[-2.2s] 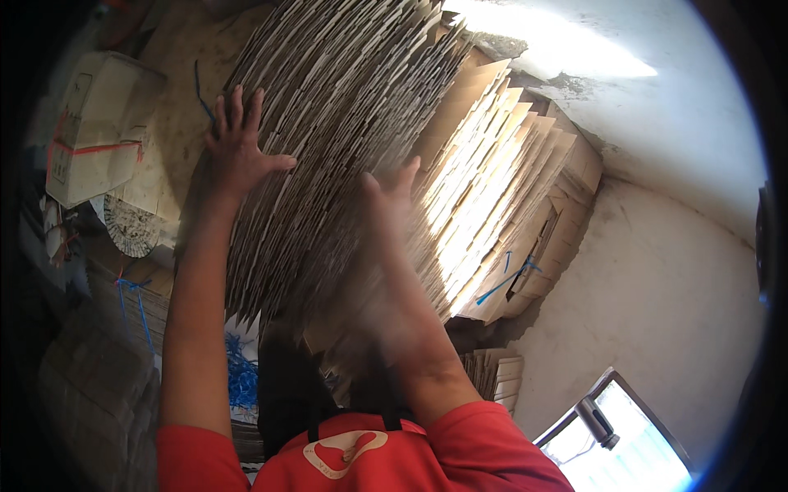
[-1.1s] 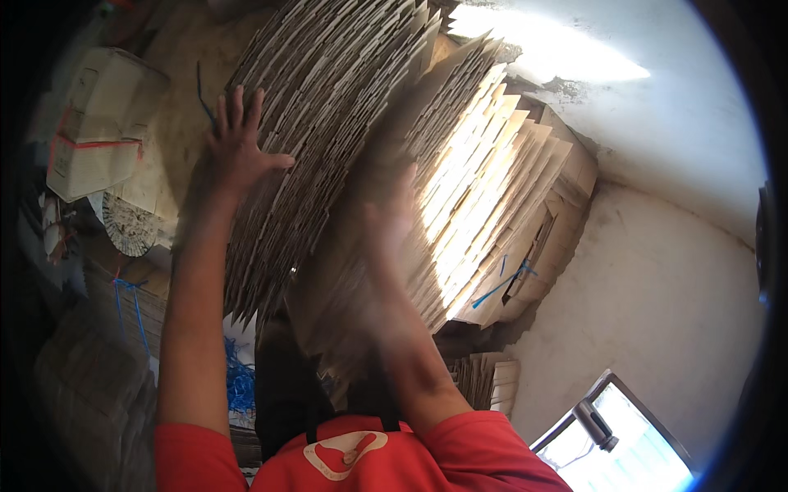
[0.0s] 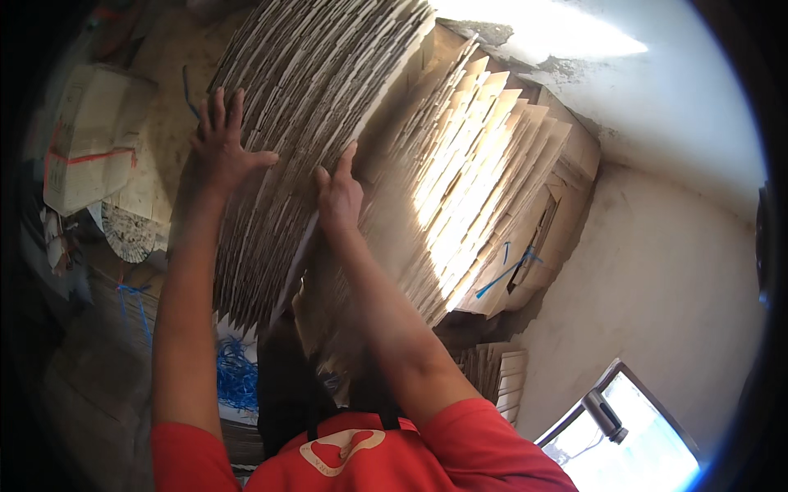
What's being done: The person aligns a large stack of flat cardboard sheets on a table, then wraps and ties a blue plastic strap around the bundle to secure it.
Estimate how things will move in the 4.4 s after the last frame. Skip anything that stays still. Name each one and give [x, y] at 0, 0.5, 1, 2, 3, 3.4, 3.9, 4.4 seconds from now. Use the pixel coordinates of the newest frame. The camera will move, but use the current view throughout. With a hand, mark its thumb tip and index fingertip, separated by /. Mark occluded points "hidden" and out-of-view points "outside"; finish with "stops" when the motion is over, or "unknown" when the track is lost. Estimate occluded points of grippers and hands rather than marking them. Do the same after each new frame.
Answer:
large stack of flat cardboard sheets: [339, 150] [354, 160] [357, 162] [344, 157] [341, 155] [340, 154] [340, 155] [331, 155]
right hand: [318, 172]/[357, 141] [350, 211]/[366, 182] [364, 219]/[379, 191] [365, 217]/[391, 187] [379, 222]/[407, 183] [382, 200]/[417, 152] [361, 199]/[394, 159] [322, 169]/[359, 145]

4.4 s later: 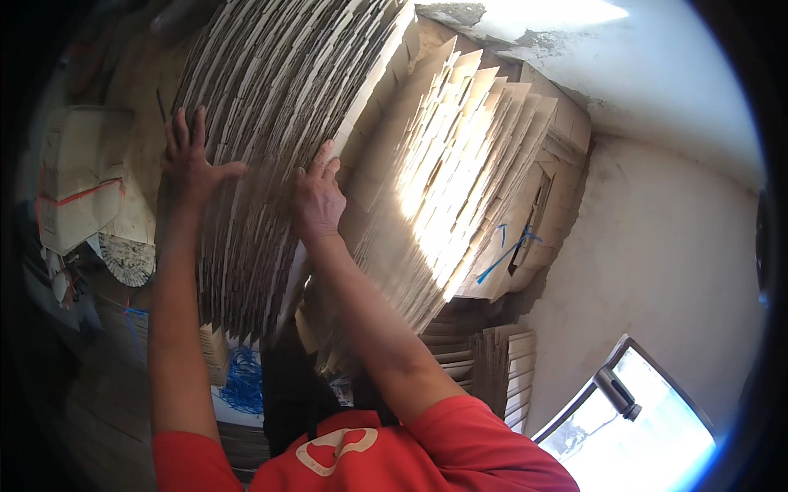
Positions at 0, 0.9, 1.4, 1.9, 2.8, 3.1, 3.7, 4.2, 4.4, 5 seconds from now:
large stack of flat cardboard sheets: [308, 160] [317, 158] [323, 166] stops
right hand: [301, 175]/[334, 145] [318, 194]/[356, 161] [386, 207]/[417, 187] [397, 211]/[418, 187] [376, 200]/[404, 177] [415, 197]/[437, 186] [414, 192]/[430, 177] [384, 207]/[419, 187] [353, 208]/[413, 180] [387, 222]/[411, 179]

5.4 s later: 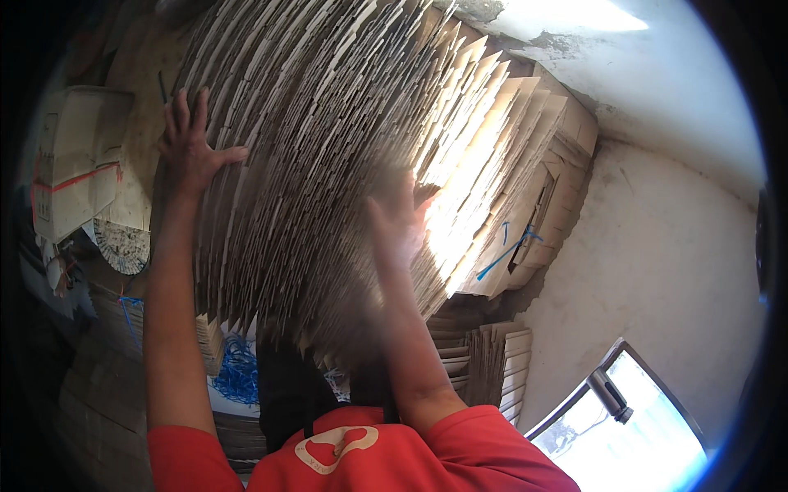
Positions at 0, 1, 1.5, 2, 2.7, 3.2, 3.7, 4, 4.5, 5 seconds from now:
large stack of flat cardboard sheets: [330, 160] [330, 153] [325, 156] [320, 154] [320, 152] [317, 152] [322, 148] [320, 144] [327, 145] [331, 151]
left hand: [247, 151]/[204, 88] [249, 152]/[206, 87] [244, 148]/[204, 88] [249, 147]/[206, 88] [247, 145]/[206, 86] [248, 145]/[206, 86] [238, 129]/[183, 84] [228, 124]/[172, 88] [242, 124]/[184, 90] [235, 124]/[182, 90]
right hand: [377, 203]/[410, 173] [375, 211]/[428, 175] [385, 203]/[432, 163] [398, 195]/[453, 145] [401, 178]/[446, 130] [406, 155]/[452, 109] [385, 138]/[430, 123] [408, 144]/[422, 133] [422, 157]/[438, 140] [408, 208]/[416, 186]

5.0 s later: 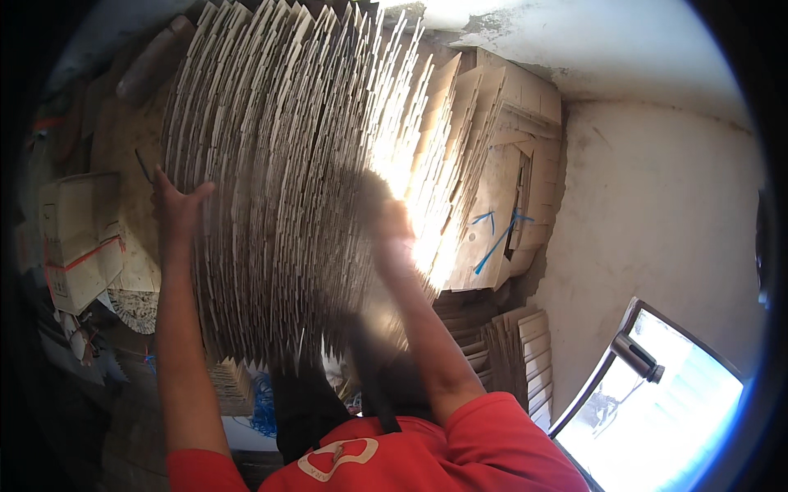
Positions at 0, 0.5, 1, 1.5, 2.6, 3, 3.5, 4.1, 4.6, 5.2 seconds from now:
large stack of flat cardboard sheets: [293, 191] [295, 187] [298, 189] [297, 189] [309, 196] [319, 194] stops
left hand: [206, 187]/[155, 168] [196, 186]/[148, 165] [192, 187]/[144, 167] [196, 186]/[147, 167] [186, 187]/[142, 164] stops
right hand: [379, 223]/[381, 201] [385, 217]/[398, 199] [414, 234]/[455, 211] [410, 241]/[453, 220] [449, 215]/[455, 205] [450, 223]/[467, 183] [456, 223]/[477, 188] [503, 202]/[514, 168] [442, 222]/[465, 204] [415, 237]/[461, 210]

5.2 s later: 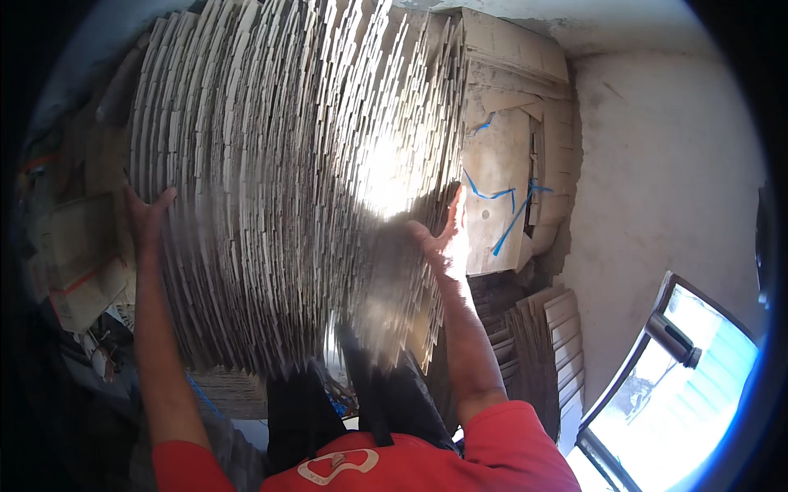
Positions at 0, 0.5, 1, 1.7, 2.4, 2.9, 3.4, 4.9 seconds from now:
large stack of flat cardboard sheets: [298, 184] [295, 189] [289, 192] [286, 189] [280, 179] [285, 176] [284, 179] [276, 182]
right hand: [414, 220]/[466, 184] [411, 216]/[438, 185] [416, 223]/[448, 179] [433, 209]/[458, 146] [397, 160]/[418, 119] [431, 152]/[442, 115] [415, 148]/[437, 122] [441, 140]/[461, 86]

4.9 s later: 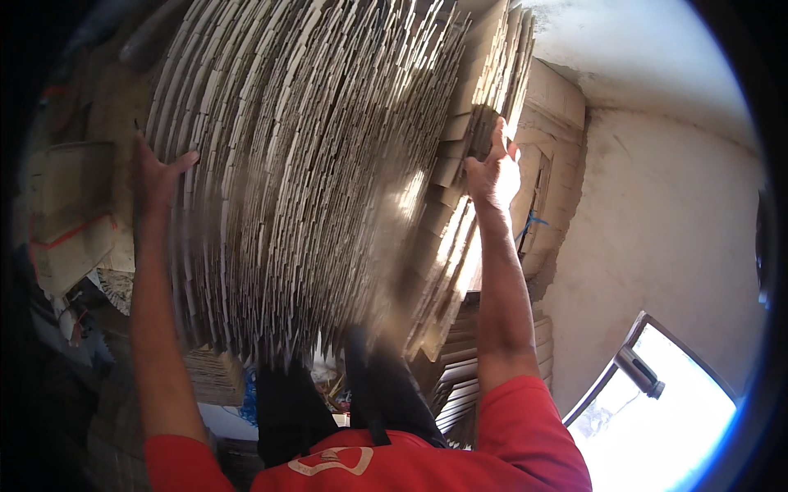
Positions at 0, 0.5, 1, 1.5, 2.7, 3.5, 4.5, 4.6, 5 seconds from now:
large stack of flat cardboard sheets: [315, 170] [318, 173] [311, 172] [322, 193] [309, 206] [312, 212] [327, 196] [324, 211] [335, 219]
left hand: [190, 153]/[138, 131] [195, 153]/[141, 131] [191, 153]/[140, 133] [201, 163]/[193, 145] [217, 180]/[175, 152] [233, 177]/[169, 149] [249, 184]/[182, 142] [260, 187]/[184, 139] [272, 186]/[194, 137]
right hand: [477, 164]/[506, 119] [491, 220]/[519, 174] [427, 191]/[457, 141] [456, 197]/[454, 180] [378, 176]/[434, 132] [245, 196]/[236, 138] [292, 224]/[291, 173] [283, 219]/[283, 165] [281, 216]/[279, 165]

